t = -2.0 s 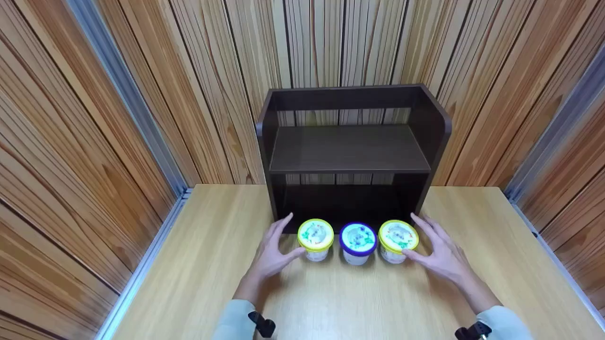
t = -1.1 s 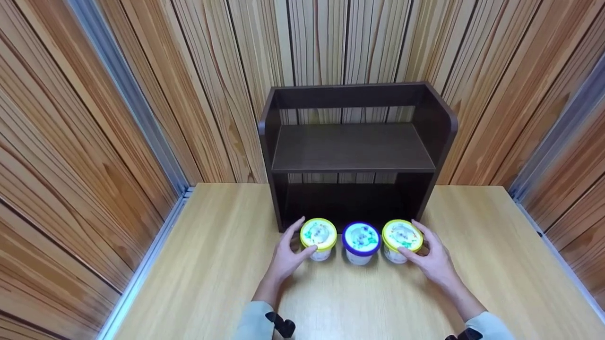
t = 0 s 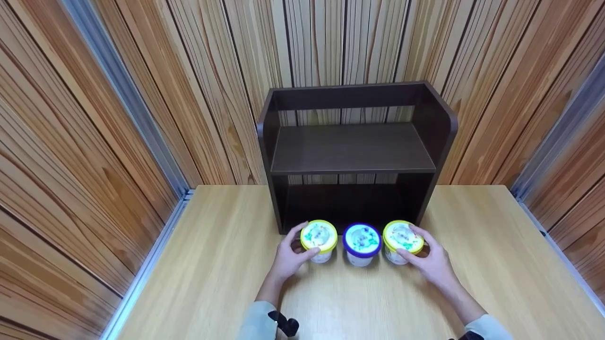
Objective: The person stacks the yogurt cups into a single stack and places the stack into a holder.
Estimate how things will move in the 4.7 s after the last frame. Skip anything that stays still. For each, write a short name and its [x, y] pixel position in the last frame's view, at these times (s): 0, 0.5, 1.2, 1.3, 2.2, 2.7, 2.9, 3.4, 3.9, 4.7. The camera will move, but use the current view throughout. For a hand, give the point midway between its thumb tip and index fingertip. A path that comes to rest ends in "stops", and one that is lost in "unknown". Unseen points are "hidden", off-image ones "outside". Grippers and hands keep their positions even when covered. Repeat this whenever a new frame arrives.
yogurt cup with yellow lid: [402, 242] [400, 238] [402, 222] [402, 221] [383, 210] [369, 209] [364, 209] [348, 211] [337, 213] [323, 219]
right hand: [409, 239] [407, 235] [409, 221] [409, 218] [390, 207] [375, 207] [370, 207] [356, 209] [343, 211] [330, 216]

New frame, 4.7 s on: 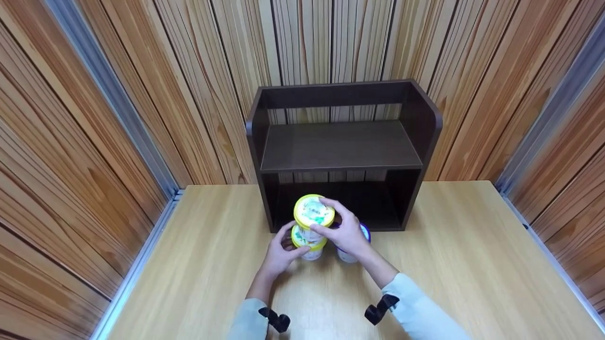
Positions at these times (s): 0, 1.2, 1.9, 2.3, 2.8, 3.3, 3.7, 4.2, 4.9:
right hand: [320, 214] [316, 215] [336, 211] [349, 213] [359, 218] [356, 229] [353, 237] stops

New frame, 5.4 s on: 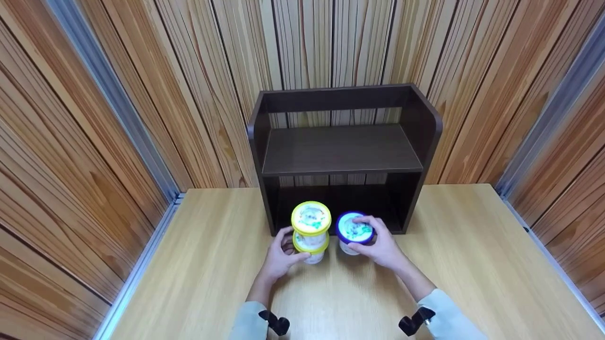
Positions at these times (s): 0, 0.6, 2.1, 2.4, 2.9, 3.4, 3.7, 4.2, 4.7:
yogurt cup with purple lid: [354, 232] [352, 228] [344, 200] [338, 198] [328, 198] [318, 200] [314, 201] stops
right hand: [356, 234] [354, 230] [347, 200] [340, 197] [329, 197] [319, 199] [315, 201] stops

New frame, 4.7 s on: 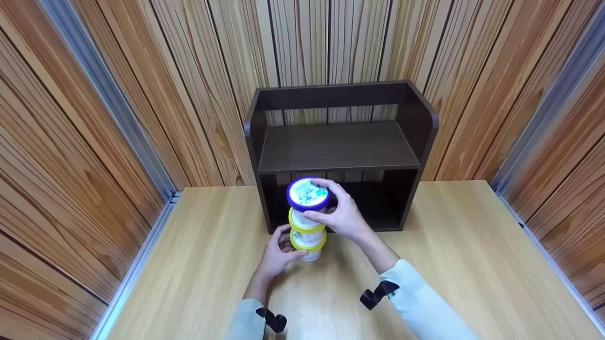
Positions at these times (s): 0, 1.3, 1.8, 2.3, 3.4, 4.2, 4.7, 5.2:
left hand: [304, 239] [304, 238] [304, 238] [304, 238] [304, 238] [301, 240] [289, 228] [272, 206]
right hand: [312, 199] [332, 214] [330, 227] [329, 234] [323, 237] stops

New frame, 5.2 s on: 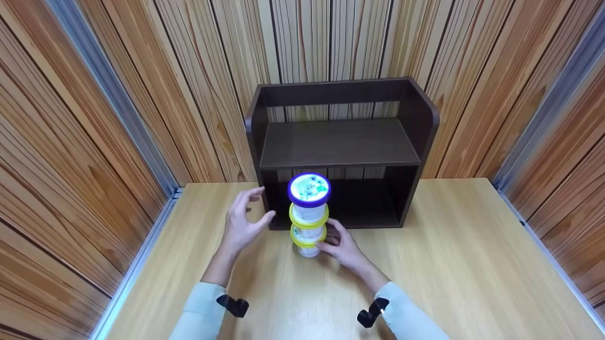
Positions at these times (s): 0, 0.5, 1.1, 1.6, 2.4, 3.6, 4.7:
left hand: [273, 201] [261, 176] [260, 149] [258, 134] stops

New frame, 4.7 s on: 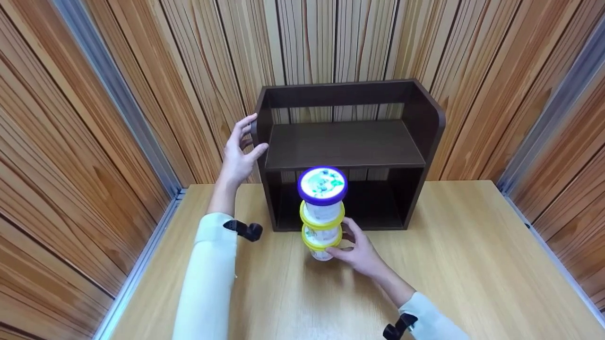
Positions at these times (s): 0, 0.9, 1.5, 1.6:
yogurt cup with yellow lid: [321, 246] [328, 228] [334, 203] [334, 199]
yogurt cup with yellow lid: [322, 226] [329, 205] [336, 173] [336, 169]
yogurt cup with purple lid: [322, 194] [331, 167] [339, 132] [338, 128]
right hand: [334, 235] [341, 217] [347, 190] [347, 186]

